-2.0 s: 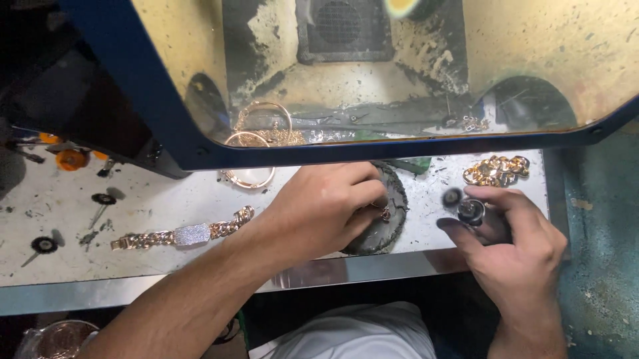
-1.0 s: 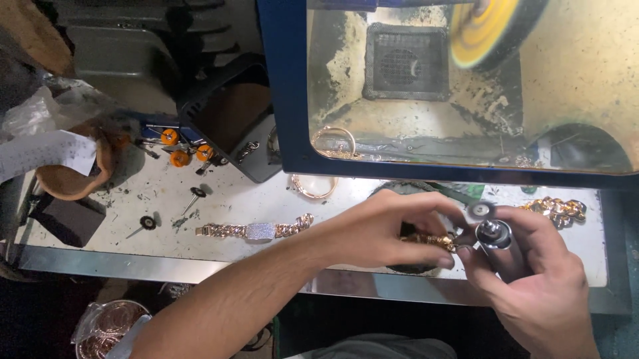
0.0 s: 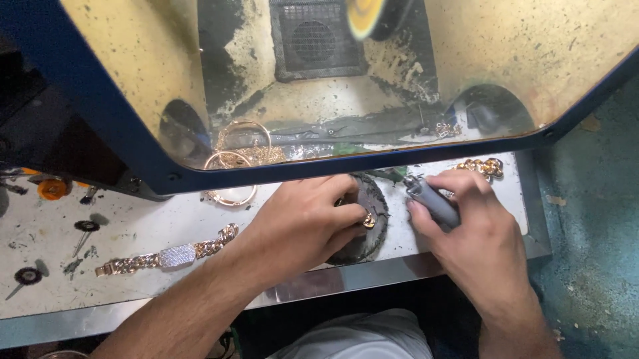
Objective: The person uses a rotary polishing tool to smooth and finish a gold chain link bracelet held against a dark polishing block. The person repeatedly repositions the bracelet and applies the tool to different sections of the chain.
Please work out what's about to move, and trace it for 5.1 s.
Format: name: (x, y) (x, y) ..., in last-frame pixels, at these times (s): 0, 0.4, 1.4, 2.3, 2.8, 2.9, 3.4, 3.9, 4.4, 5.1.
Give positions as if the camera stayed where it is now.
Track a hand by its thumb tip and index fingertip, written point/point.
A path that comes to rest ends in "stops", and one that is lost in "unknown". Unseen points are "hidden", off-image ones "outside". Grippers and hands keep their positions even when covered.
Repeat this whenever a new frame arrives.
gray rotary polishing handpiece: (436, 203) (439, 199) (425, 228) (425, 226) (424, 228) (424, 229) (442, 212) (402, 197) (429, 206) (411, 208)
gold chain link bracelet: (363, 218) (364, 220) (367, 219) (368, 216) (366, 221) (365, 221) (364, 214) (352, 211) (361, 213) (362, 209)
left hand: (359, 226)/(347, 223) (363, 221)/(351, 221) (355, 215)/(339, 223) (360, 217)/(345, 217) (354, 216)/(356, 218) (350, 216)/(351, 219) (357, 212)/(348, 214) (359, 218)/(359, 209) (355, 213)/(346, 213) (356, 213)/(346, 212)
right hand: (417, 209)/(435, 181) (414, 206)/(438, 179) (398, 236)/(407, 210) (398, 232)/(412, 206) (399, 236)/(409, 211) (398, 236)/(408, 211) (405, 221)/(427, 186) (376, 216)/(398, 184) (405, 205)/(431, 183) (379, 222)/(412, 171)

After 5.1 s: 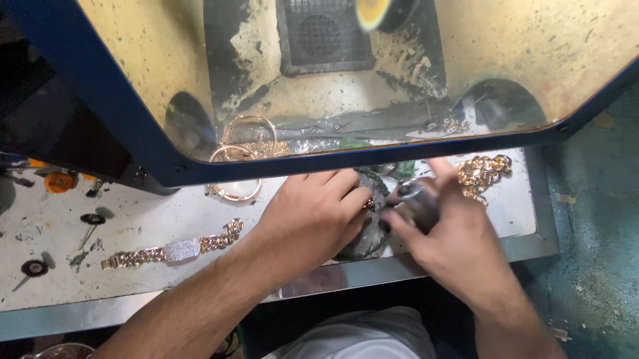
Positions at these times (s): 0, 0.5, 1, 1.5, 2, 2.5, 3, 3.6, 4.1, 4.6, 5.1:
gray rotary polishing handpiece: (417, 204) (409, 192) (442, 222) (431, 219) (430, 221) (429, 225) (430, 222) (430, 223) (453, 217) (439, 232) (457, 221)
gold chain link bracelet: (367, 204) (369, 208) (369, 203) (371, 205) (371, 207) (371, 218) (368, 216) (370, 213) (359, 207) (357, 220) (377, 219)
left hand: (361, 209)/(351, 207) (363, 207)/(352, 211) (356, 194)/(340, 212) (367, 203)/(352, 206) (359, 198)/(343, 210) (364, 216)/(369, 215) (360, 213)/(363, 212) (361, 209)/(349, 210) (363, 212)/(361, 197) (387, 228)/(384, 219) (384, 228)/(388, 224)
right hand: (385, 218)/(419, 167) (382, 208)/(398, 136) (429, 225)/(438, 203) (406, 225)/(421, 201) (404, 226)/(419, 205) (404, 233)/(417, 211) (407, 229)/(417, 207) (402, 231)/(418, 208) (424, 219)/(446, 199) (387, 248)/(414, 198) (422, 227)/(438, 194)

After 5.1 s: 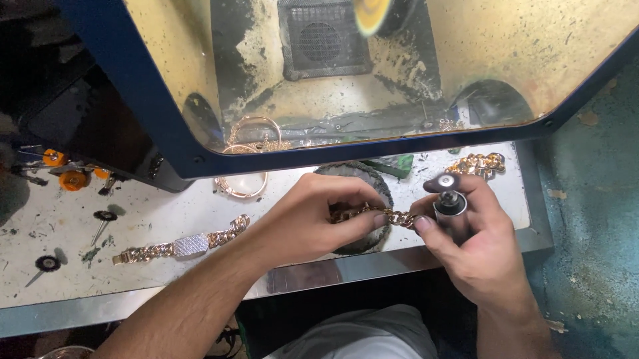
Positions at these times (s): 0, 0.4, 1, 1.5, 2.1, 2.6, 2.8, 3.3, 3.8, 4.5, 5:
gray rotary polishing handpiece: (453, 215) (462, 217) (459, 214) (444, 215) (440, 214) (428, 205) (436, 195) (422, 182) (438, 216) (432, 217) (432, 218)
gold chain link bracelet: (377, 213) (376, 211) (358, 213) (362, 225) (362, 214) (362, 214) (361, 214) (359, 212) (372, 210) stops
left hand: (385, 220)/(388, 216) (364, 213)/(377, 215) (368, 219)/(377, 213) (388, 250)/(410, 184) (383, 240)/(390, 217) (359, 214)/(343, 214) (363, 223)/(362, 212) (361, 215)/(362, 210) (368, 210)/(364, 208) (367, 206)/(363, 209) (362, 209)/(352, 210)
right hand: (420, 221)/(434, 190) (424, 220)/(443, 189) (411, 216)/(421, 193) (399, 221)/(414, 187) (401, 221)/(418, 185) (407, 208)/(431, 187) (418, 200)/(439, 178) (409, 189)/(425, 164) (412, 224)/(430, 200) (406, 224)/(419, 201) (406, 223)/(419, 201)

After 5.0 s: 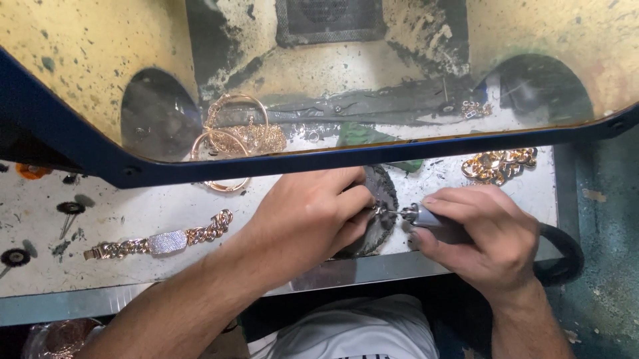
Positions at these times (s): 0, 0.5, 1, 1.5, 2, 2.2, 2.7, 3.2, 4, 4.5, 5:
gray rotary polishing handpiece: (442, 223) (440, 222) (444, 222) (420, 203) (414, 193) (414, 191) (450, 198) (437, 236) (437, 232) (437, 225) (448, 222)
gold chain link bracelet: (373, 209) (375, 210) (376, 209) (375, 201) (363, 203) (373, 206) (371, 207) (376, 209) (375, 212) (359, 200) (373, 214)
left hand: (361, 209)/(349, 210) (363, 212)/(354, 211) (362, 207)/(363, 206) (367, 209)/(365, 197) (370, 211)/(378, 196) (363, 211)/(358, 207) (364, 211)/(358, 207) (351, 205)/(343, 224) (350, 211)/(346, 220) (342, 211)/(346, 214) (359, 205)/(365, 212)
right hand: (411, 227)/(429, 203) (409, 226)/(429, 201) (416, 224)/(433, 200) (393, 217)/(394, 173) (390, 209)/(412, 166) (390, 205)/(418, 166) (425, 199)/(455, 174) (413, 236)/(434, 220) (412, 234)/(432, 218) (415, 227)/(426, 207) (423, 226)/(436, 206)

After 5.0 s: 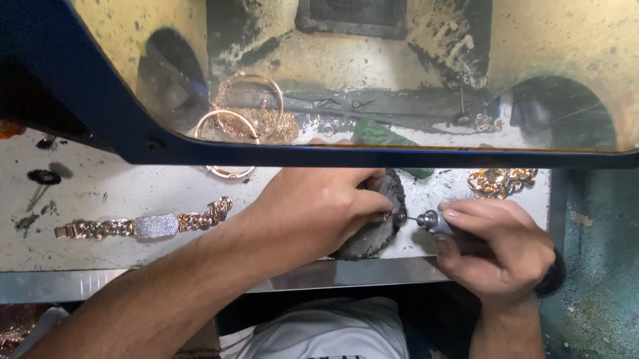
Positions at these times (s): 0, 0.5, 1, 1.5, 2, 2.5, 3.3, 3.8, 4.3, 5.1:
gray rotary polishing handpiece: (458, 230) (446, 225) (445, 225) (482, 216) (467, 234) (477, 231) (480, 230) (467, 235) (443, 224) (452, 187)
gold chain link bracelet: (385, 214) (383, 210) (383, 212) (377, 201) (377, 217) (392, 217) (381, 219) (377, 229) (379, 223) (381, 214)
left hand: (372, 204)/(377, 212) (376, 213)/(366, 206) (377, 214)/(367, 209) (374, 214)/(402, 172) (405, 229)/(407, 223) (401, 242)/(402, 225) (383, 233)/(395, 232) (405, 270)/(417, 231) (348, 211)/(338, 222) (375, 213)/(360, 209)
right hand: (433, 231)/(448, 213) (424, 227)/(435, 213) (426, 227)/(435, 212) (460, 219)/(481, 208) (405, 249)/(450, 192) (440, 231)/(465, 192) (428, 228)/(462, 195) (416, 237)/(452, 195) (418, 222)/(454, 201) (434, 193)/(459, 166)

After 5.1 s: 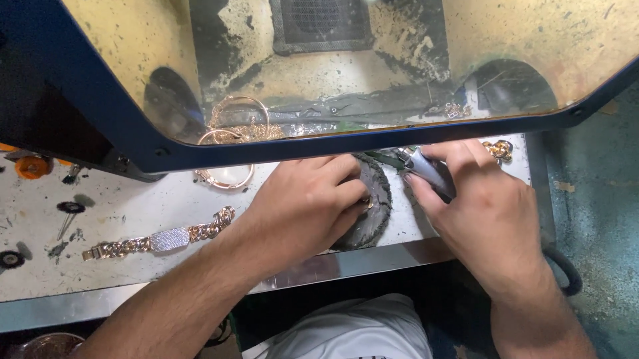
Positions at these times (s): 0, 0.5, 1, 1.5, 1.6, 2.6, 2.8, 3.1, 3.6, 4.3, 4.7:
gray rotary polishing handpiece: (428, 172) (434, 212) (432, 216) (428, 210) (431, 209) (427, 207) (442, 200) (430, 199) (407, 178) (433, 199) (435, 224)
left hand: (361, 203)/(345, 201) (350, 201)/(335, 206) (350, 200)/(339, 210) (348, 207)/(339, 210) (349, 203)/(338, 203) (358, 196)/(349, 200) (351, 199)/(348, 196) (359, 189)/(345, 199) (358, 200)/(354, 195) (350, 196)/(338, 209) (352, 195)/(346, 214)
right hand: (414, 179)/(431, 151) (403, 220)/(420, 194) (401, 224)/(417, 196) (401, 220)/(411, 194) (403, 219)/(417, 192) (400, 217)/(414, 190) (418, 202)/(433, 178) (405, 210)/(409, 171) (376, 195)/(402, 153) (414, 200)/(435, 177) (412, 228)/(430, 202)

